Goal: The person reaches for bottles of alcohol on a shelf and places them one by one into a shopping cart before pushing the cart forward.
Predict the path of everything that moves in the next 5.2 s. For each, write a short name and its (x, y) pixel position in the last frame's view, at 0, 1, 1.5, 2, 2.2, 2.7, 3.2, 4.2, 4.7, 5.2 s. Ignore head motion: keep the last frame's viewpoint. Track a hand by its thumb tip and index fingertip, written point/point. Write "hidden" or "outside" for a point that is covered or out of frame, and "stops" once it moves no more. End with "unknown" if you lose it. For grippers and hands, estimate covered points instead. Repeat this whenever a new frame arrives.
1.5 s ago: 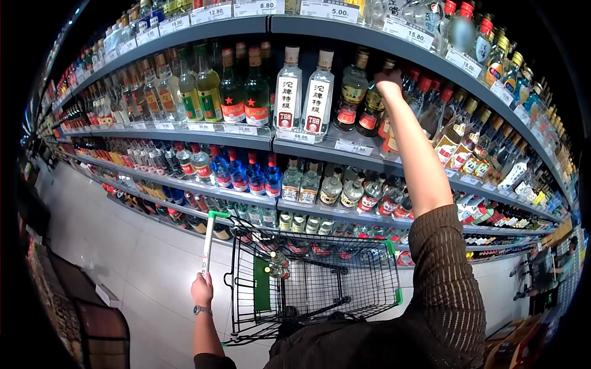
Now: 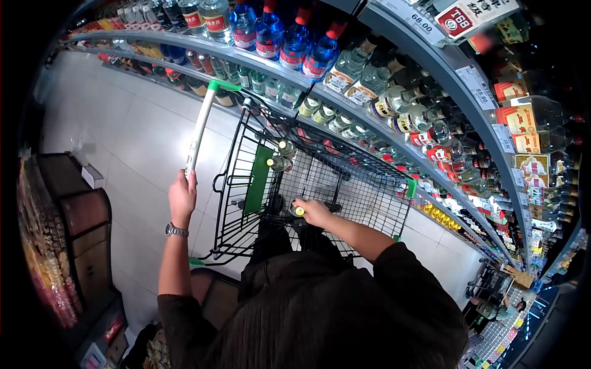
gold-capped dark-label bottle: (296, 209) (281, 180) stops
gold-capped dark-label bottle: (508, 30) (508, 30) (508, 30) (508, 30) (504, 29) (536, 64) (416, 238) (282, 198) (279, 197) (274, 194)
right hand: (304, 212)/(296, 205) (283, 190)/(282, 173) (300, 192)/(298, 179) unknown

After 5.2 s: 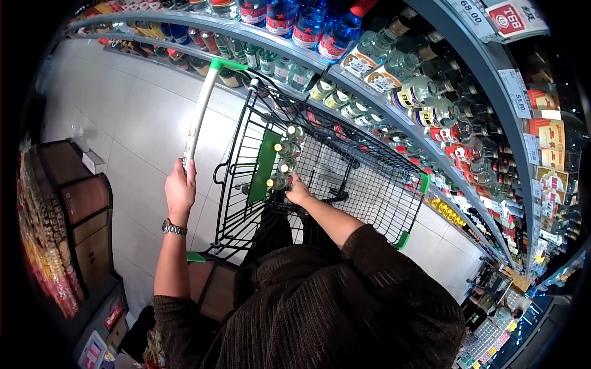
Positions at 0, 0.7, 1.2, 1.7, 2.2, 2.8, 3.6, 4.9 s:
gold-capped dark-label bottle: hidden hidden hidden hidden hidden (322, 223) (281, 199) (279, 199)
right hand: (286, 193)/(294, 170) (304, 193)/(300, 180) unknown

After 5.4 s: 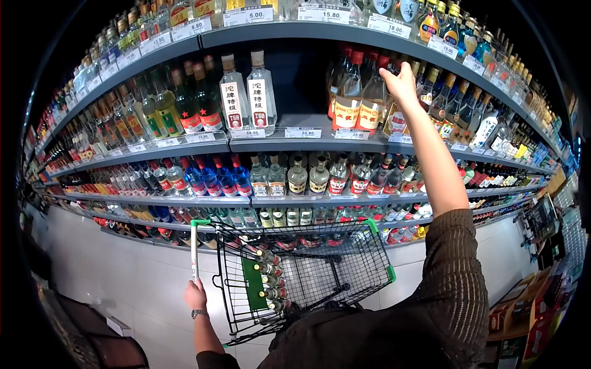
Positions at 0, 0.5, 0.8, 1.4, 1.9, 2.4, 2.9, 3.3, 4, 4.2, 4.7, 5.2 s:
red-capped orange-label bottle: (373, 100) (374, 102) (393, 108) (328, 275) (308, 298) (301, 306) (292, 308) stops
red-capped orange-label bottle: (349, 96) (349, 96) (349, 96) (349, 96) (349, 96) (349, 96) (349, 96) (349, 96) (349, 96) (351, 98) (355, 103) (323, 251)
right hand: (380, 71)/(396, 65) (375, 73)/(380, 73) (410, 94)/(409, 83) (331, 279)/(326, 270) (309, 300)/(304, 296) (304, 308)/(296, 306) (294, 312)/(286, 308) (293, 293)/(284, 280) (352, 71)/(363, 72) (350, 73)/(359, 79) (357, 93)/(358, 78) (321, 251)/(317, 241)

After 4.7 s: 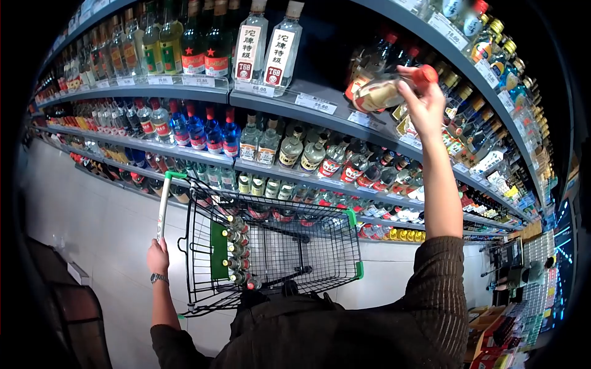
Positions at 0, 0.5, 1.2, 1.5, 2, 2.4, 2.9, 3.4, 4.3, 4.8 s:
red-capped orange-label bottle: (388, 91) (303, 236) (260, 269) (256, 271) stops
red-capped orange-label bottle: hidden (390, 89) (390, 89) (390, 89) (390, 89) (390, 89) (390, 89) (391, 85) (323, 220) (264, 250)
right hand: (398, 83)/(404, 68) (303, 238)/(301, 225) (259, 266)/(253, 266) (256, 269)/(250, 270) (253, 273)/(243, 267) (253, 249)/(246, 232) (400, 68)/(419, 65) (402, 57)/(414, 55) (333, 223)/(336, 201) (261, 251)/(257, 246)

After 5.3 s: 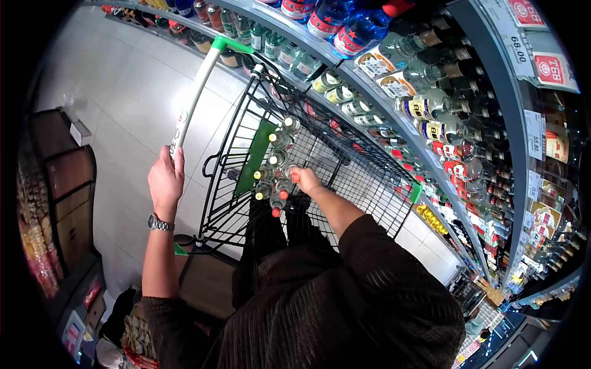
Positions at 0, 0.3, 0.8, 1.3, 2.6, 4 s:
red-capped orange-label bottle: (562, 142) (562, 142) (562, 142) (562, 142) (430, 255) (298, 158)
right hand: (296, 179)/(290, 172) (291, 177)/(285, 172) (316, 184)/(313, 161) unknown

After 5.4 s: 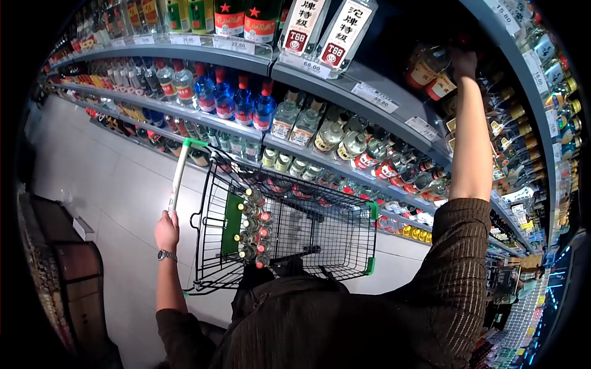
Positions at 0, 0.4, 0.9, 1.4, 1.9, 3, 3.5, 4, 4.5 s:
red-capped orange-label bottle: (447, 78) (451, 96) (336, 214) (283, 199) (273, 201) (264, 197) stops
red-capped orange-label bottle: hidden hidden (449, 84) (449, 84) (449, 84) (449, 84) (449, 84) (448, 80) (456, 108)
right hand: (448, 41)/(455, 39) (469, 105)/(482, 94) (355, 229)/(363, 204) (283, 204)/(282, 196) (276, 204)/(271, 198) (268, 207)/(266, 192) (428, 101)/(448, 90) (461, 55)/(469, 55) (461, 116)/(472, 104)

